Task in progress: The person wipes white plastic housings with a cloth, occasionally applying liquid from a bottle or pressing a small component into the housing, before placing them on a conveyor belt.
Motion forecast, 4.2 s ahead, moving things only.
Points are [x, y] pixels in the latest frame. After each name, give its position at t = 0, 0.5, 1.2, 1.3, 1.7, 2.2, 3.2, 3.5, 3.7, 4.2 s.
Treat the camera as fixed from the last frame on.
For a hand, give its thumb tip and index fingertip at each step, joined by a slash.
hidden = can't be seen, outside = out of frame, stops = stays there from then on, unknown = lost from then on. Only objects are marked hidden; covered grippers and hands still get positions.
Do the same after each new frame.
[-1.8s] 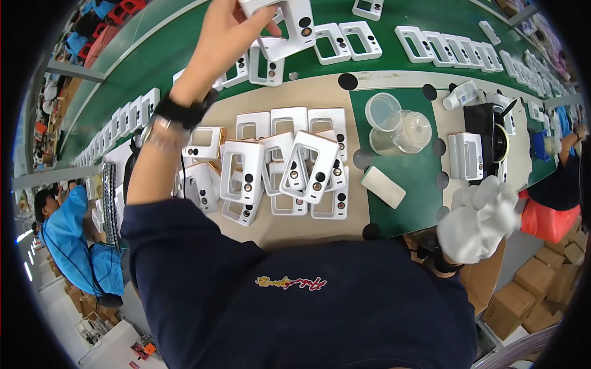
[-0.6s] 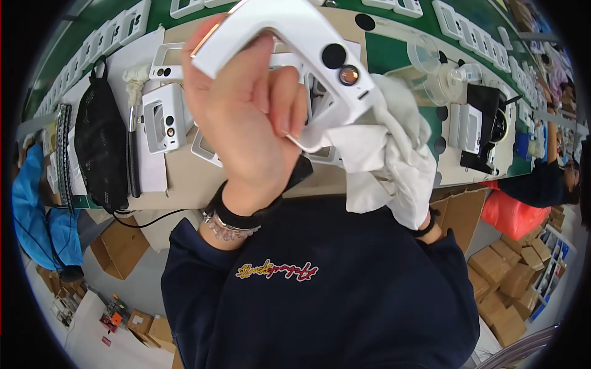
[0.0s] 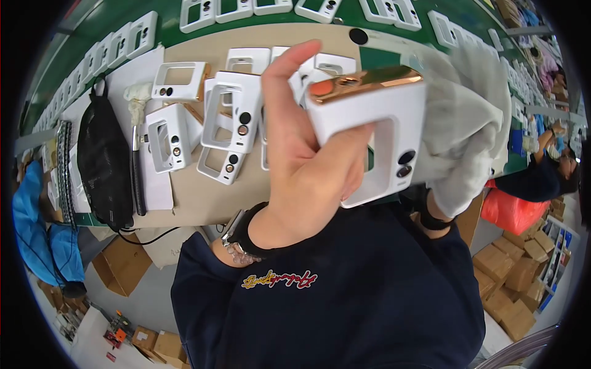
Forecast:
white plastic housing with gold trim: [369, 134] [292, 104] [327, 151] [321, 131] [307, 114] [363, 123] outside outside outside hidden
white plastic housing with gold trim: hidden hidden hidden hidden hidden hidden [253, 2] outside [277, 8] [346, 158]
white wiping cloth: [457, 120] [356, 172] [418, 109] [436, 109] [405, 193] [431, 182] [450, 196] [413, 185] [446, 155] [409, 102]
left hand: [353, 119]/[324, 38] [321, 108]/[311, 43] [300, 85]/[367, 70] [309, 73]/[382, 62] [294, 77]/[379, 51] [396, 150]/[367, 44] outside outside outside [326, 173]/[339, 114]
right hand: [470, 119]/[463, 86] [333, 187]/[314, 149] [398, 128]/[402, 91] [415, 112]/[422, 82] [366, 191]/[386, 149] [420, 169]/[415, 141] [462, 197]/[485, 212] [426, 210]/[427, 182] [454, 144]/[454, 107] [398, 112]/[404, 52]

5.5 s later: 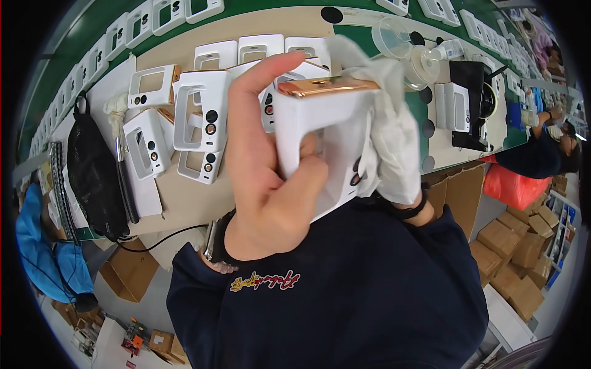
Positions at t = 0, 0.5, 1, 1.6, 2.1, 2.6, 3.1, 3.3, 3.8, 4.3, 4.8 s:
white plastic housing with gold trim: [325, 143] [344, 140] [333, 125] [336, 115] [353, 137] [363, 189] [349, 162] [294, 106] [293, 80] [293, 75] [314, 100]
white wiping cloth: [383, 120] [384, 95] [449, 66] [431, 85] [429, 102] [403, 160] [439, 139] [364, 121] [377, 119] [360, 143] [402, 171]
left hand: [317, 152]/[298, 65] [329, 163]/[342, 64] [325, 146]/[309, 38] [329, 119]/[313, 37] [351, 142]/[343, 61] [364, 197]/[376, 103] [329, 172]/[342, 78] [308, 125]/[306, 45] [292, 92]/[258, 43] [266, 107]/[268, 49] [273, 55]/[339, 43]
right hand: [377, 98]/[343, 71] [362, 96]/[358, 62] [459, 56]/[457, 36] [444, 84]/[435, 57] [442, 81]/[433, 60] [406, 165]/[386, 146] [376, 156]/[368, 114] [368, 122]/[361, 95] [373, 110]/[376, 79] [341, 116]/[345, 78] [367, 199]/[338, 147]

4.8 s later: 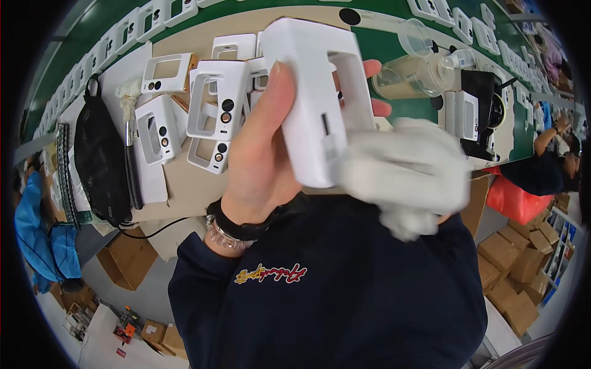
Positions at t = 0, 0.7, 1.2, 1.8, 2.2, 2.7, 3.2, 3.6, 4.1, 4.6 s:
white plastic housing with gold trim: [319, 100] [313, 119] [367, 110] [426, 54] outside outside stops
white plastic housing with gold trim: hidden hidden hidden outside outside outside outside [237, 93] [330, 72] [330, 139]
white wiping cloth: [402, 175] [362, 159] [430, 107] [439, 130] [528, 155] [487, 159] [487, 169] [454, 166] [394, 156] [416, 145]
left hand: [280, 54]/[347, 44] [196, 82]/[296, 21] [390, 152]/[311, 34] [417, 159]/outside outside outside unknown
right hand: [366, 201]/[339, 147] [372, 169]/[364, 159] [400, 122]/[420, 32] [418, 138]/[412, 62] [538, 162]/[538, 117] [506, 150]/[502, 126] [520, 166]/[523, 139] [470, 159]/[481, 115] [395, 124]/[424, 64] [399, 126]/[386, 57]

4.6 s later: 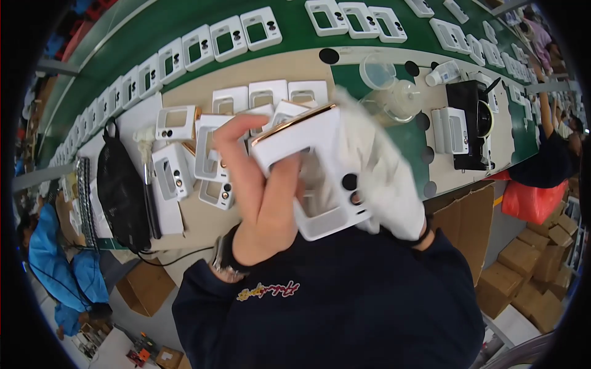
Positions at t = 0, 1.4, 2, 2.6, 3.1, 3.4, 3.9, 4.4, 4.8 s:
white plastic housing with gold trim: [312, 171] [469, 170] [440, 137] [327, 179] [297, 221] [244, 178] [289, 128] [264, 186] [280, 150]
white wiping cloth: [374, 166] [452, 181] [477, 156] [360, 151] [310, 167] [324, 149] [334, 181] [347, 147] [354, 155]
left hand: [301, 158]/[280, 123] [331, 6]/[342, 4] [341, 42]/[351, 24] [340, 197]/[326, 161] [303, 218]/[297, 208] [261, 188]/[260, 179] [274, 136]/[279, 132] [261, 183]/[263, 156] [235, 184]/[258, 107]
right hand: [352, 153]/[343, 98] [498, 173]/[479, 147] [487, 152]/[462, 119] [327, 153]/[327, 128] [292, 180]/[284, 162] [315, 202]/[299, 139] [333, 172]/[318, 125] [329, 128]/[297, 133] [316, 171]/[322, 114]

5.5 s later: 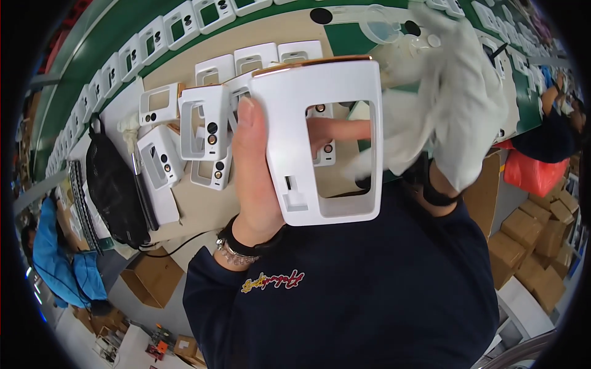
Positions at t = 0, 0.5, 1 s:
white plastic housing with gold trim: [319, 140] [303, 116] outside
white wiping cloth: [420, 115] [382, 186] [472, 162]
left hand: [241, 95]/[340, 80] [321, 129]/[291, 37] outside
right hand: [423, 81]/[420, 68] [329, 176]/[323, 158] [439, 176]/[454, 139]

